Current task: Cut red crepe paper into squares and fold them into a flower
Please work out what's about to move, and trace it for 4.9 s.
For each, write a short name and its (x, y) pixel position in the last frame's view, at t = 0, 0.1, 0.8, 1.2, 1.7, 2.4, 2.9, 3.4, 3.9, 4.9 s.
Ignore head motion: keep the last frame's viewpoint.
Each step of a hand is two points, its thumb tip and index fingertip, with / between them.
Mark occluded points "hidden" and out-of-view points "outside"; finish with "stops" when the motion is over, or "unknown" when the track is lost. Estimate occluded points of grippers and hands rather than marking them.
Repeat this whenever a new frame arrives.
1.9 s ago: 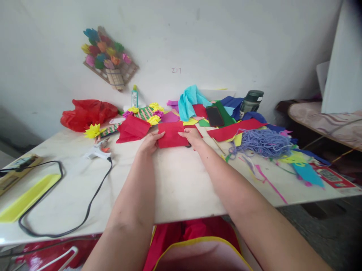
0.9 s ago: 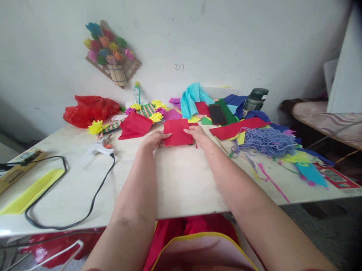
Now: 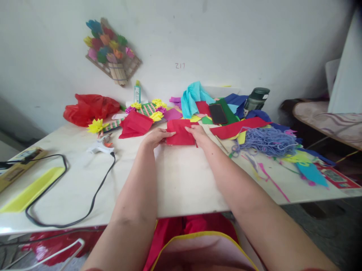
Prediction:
left hand: (176, 134)/(172, 136) (175, 134)/(170, 135) (173, 134)/(171, 135) (174, 134)/(170, 135) (175, 133)/(173, 133) (176, 134)/(177, 133) (175, 134)/(178, 133) (176, 136)/(179, 132) (175, 135)/(178, 128) (173, 127)/(176, 125)
right hand: (183, 127)/(187, 129) (184, 127)/(187, 129) (185, 125)/(188, 127) (185, 125)/(186, 125) (184, 126)/(185, 124) (184, 126)/(185, 125) (183, 126)/(186, 125) (183, 126)/(186, 127) (186, 122)/(186, 122) (183, 123)/(184, 124)

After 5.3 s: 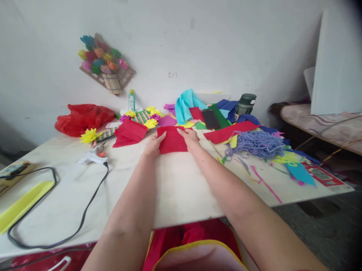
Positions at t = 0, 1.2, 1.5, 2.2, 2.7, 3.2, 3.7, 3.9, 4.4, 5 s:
left hand: (167, 134)/(169, 131) (164, 131)/(165, 130) (166, 131)/(164, 130) (166, 136)/(166, 132) (158, 132)/(162, 132) (164, 135)/(166, 133) (167, 137)/(168, 135) (166, 138)/(167, 135) (164, 134)/(166, 133) (163, 134)/(165, 132)
right hand: (178, 129)/(179, 132) (175, 131)/(176, 131) (172, 136)/(175, 133) stops

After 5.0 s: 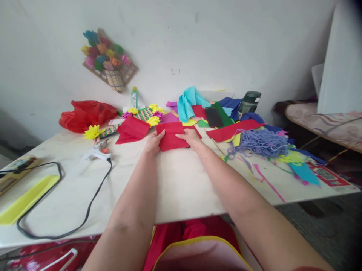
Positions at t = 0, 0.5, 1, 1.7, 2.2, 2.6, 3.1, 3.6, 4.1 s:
red crepe paper square: (171, 136) (171, 136) (171, 136) (170, 135) (170, 136) (170, 135) (168, 134) (159, 128) (156, 127)
left hand: (166, 131)/(168, 130) (166, 131)/(168, 130) (166, 131)/(167, 131) (166, 129)/(167, 129) (167, 132)/(167, 129) (163, 129)/(166, 128) (168, 134)/(167, 130) (159, 129)/(156, 127) (155, 128)/(152, 126)
right hand: (175, 135)/(180, 135) (176, 135)/(180, 134) (175, 134)/(179, 135) (174, 133)/(178, 133) (174, 134)/(178, 133) (175, 133)/(177, 132) (178, 129)/(179, 130) (190, 140)/(190, 137) (188, 142)/(188, 139)

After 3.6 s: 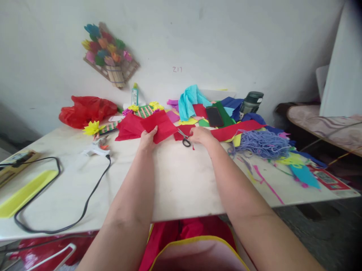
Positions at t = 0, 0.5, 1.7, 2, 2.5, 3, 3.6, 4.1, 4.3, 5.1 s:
right hand: (190, 139)/(191, 136) (188, 140)/(188, 138) (180, 134)/(183, 139) (178, 136)/(181, 140) (178, 136)/(182, 139) (179, 136)/(183, 139) (178, 135)/(182, 138) (178, 135)/(183, 139) (178, 135)/(182, 138) (178, 135)/(180, 137)

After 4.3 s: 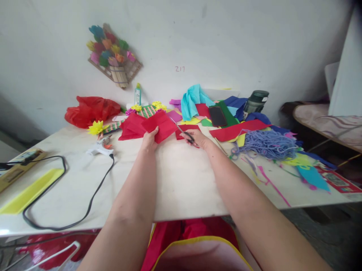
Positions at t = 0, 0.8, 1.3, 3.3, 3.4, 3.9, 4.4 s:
red crepe paper square: (159, 126) (160, 127) (160, 126) (168, 129) (170, 131) (175, 131) (177, 127)
black-handled scissors: (185, 134) (185, 133) (185, 133) (185, 141) stops
left hand: (159, 127)/(156, 123) (159, 127)/(157, 123) (159, 127)/(157, 123) (169, 130)/(166, 124) (170, 131)/(168, 125) (155, 122)/(170, 126) (165, 129)/(168, 129)

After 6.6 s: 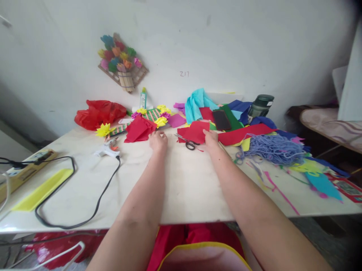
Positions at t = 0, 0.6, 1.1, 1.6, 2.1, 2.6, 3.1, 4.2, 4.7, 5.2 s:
red crepe paper square: (196, 132) (190, 133) (184, 138) (187, 136) stops
left hand: (164, 134)/(165, 134) (152, 138)/(148, 132) (143, 139)/(137, 133) (143, 138)/(136, 132) (149, 136)/(140, 131) (134, 135)/(135, 133) (136, 136)/(136, 133) (144, 135)/(138, 133) (141, 138)/(138, 134) (140, 138)/(139, 134)
right hand: (204, 129)/(204, 129) (196, 130)/(196, 131) (180, 135)/(180, 129) (150, 135)/(149, 133) (145, 128)/(143, 131) (149, 129)/(145, 129) (148, 131)/(144, 130) (140, 129)/(139, 132) (154, 124)/(150, 123) (153, 128)/(148, 127)

